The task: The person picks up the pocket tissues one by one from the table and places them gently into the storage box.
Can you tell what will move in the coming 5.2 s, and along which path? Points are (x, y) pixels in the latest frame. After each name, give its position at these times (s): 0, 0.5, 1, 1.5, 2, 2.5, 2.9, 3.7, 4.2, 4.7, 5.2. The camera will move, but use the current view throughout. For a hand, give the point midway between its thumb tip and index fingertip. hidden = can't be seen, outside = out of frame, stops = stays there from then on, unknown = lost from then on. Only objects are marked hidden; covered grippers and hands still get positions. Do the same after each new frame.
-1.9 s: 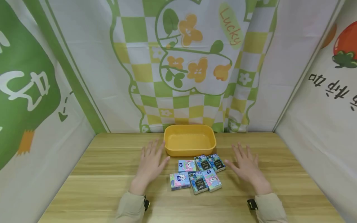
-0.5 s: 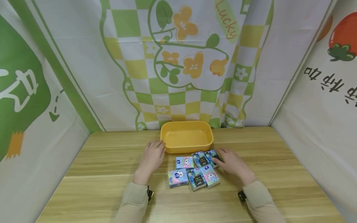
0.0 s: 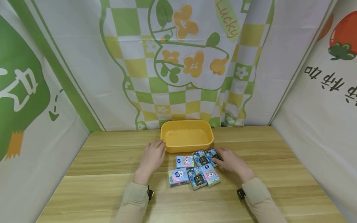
dark blue floral tissue pack: (213, 157) (213, 157) (212, 156) (213, 156) (214, 155) (215, 155) (217, 154) (219, 149) (215, 143) (210, 140) (205, 137)
right hand: (208, 153) (208, 153) (207, 155) (208, 158) (210, 157) (210, 156) (214, 154) (217, 146) (213, 141) (209, 138) (204, 134)

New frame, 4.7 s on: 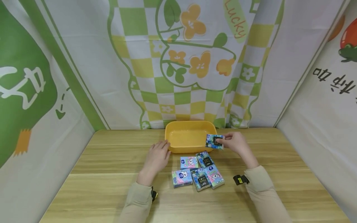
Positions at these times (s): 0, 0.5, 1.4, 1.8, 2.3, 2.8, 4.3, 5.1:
dark blue floral tissue pack: (215, 141) (210, 138) (201, 133) (197, 133) (193, 131) (189, 131) (181, 131) (177, 133)
right hand: (214, 139) (209, 135) (200, 132) (196, 131) (192, 131) (188, 130) (181, 123) (175, 131)

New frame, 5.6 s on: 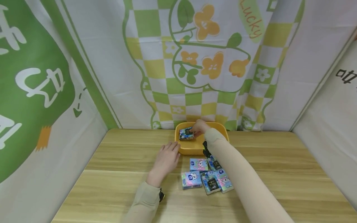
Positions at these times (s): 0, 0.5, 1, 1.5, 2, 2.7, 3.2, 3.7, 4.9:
right hand: (186, 131) (186, 131) (187, 133) (189, 134) (187, 133) (188, 133) (188, 131) (189, 129) (199, 134)

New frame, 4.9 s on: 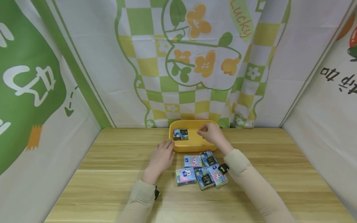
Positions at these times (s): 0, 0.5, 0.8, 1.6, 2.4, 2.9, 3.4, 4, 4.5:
right hand: (193, 132) (199, 139) (201, 143) (204, 151) (206, 155) (205, 156) (206, 159) stops

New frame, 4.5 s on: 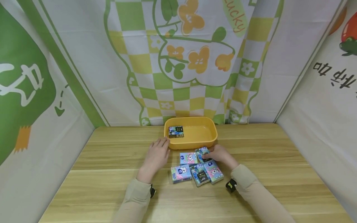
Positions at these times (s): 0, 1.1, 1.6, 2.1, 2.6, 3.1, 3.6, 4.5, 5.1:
dark blue floral tissue pack: (203, 155) (205, 155) (207, 153) (209, 151) (207, 146) (206, 140) (204, 136) (199, 131) (196, 129)
right hand: (201, 156) (202, 153) (203, 150) (204, 148) (204, 141) (203, 136) (200, 133) (197, 127) (193, 128)

